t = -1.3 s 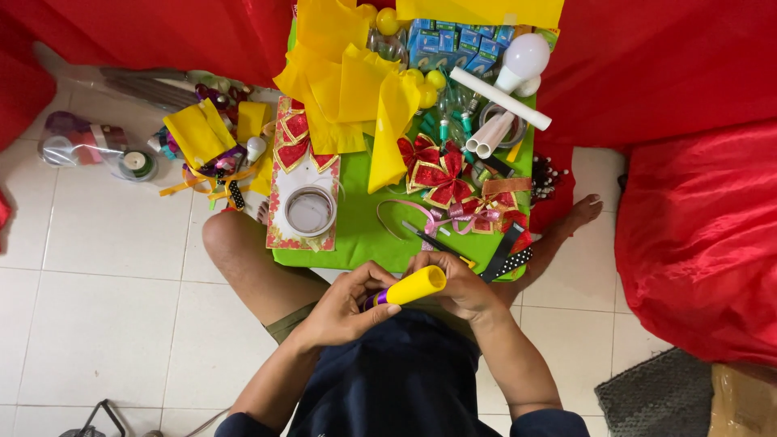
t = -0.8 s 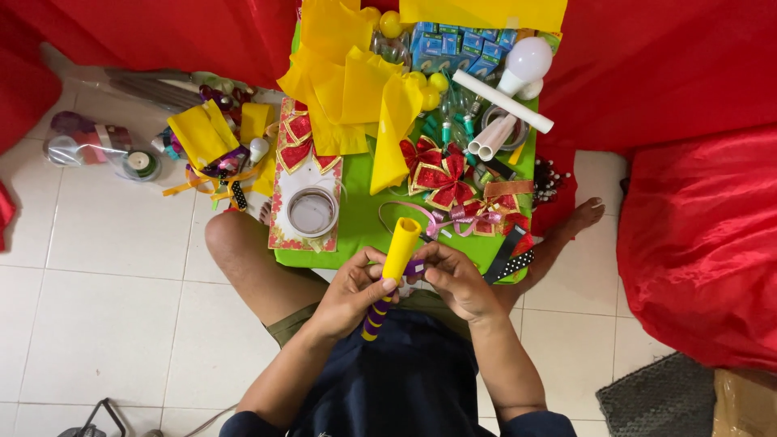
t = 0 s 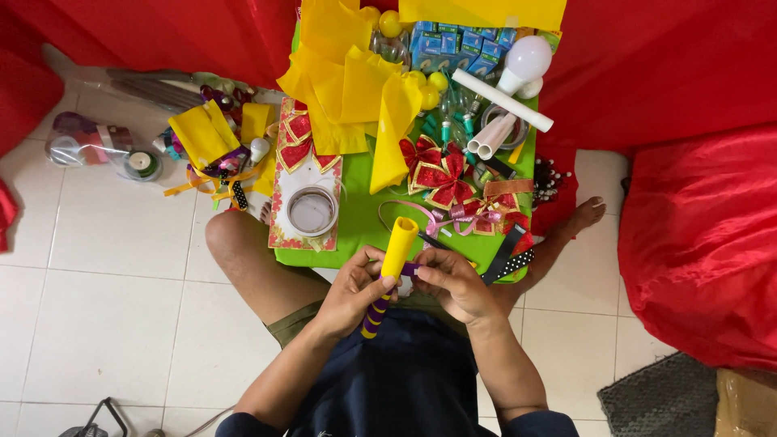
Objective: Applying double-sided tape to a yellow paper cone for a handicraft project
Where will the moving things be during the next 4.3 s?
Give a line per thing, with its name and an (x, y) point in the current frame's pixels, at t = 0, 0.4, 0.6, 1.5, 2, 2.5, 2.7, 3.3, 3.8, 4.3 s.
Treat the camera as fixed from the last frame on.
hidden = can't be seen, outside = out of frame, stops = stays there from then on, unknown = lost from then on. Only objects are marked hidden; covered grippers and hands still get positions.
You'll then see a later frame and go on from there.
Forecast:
yellow paper cone wrapped with purple ribbon: (390, 273) (385, 274) (383, 273) (374, 272) (372, 270) (377, 267) stops

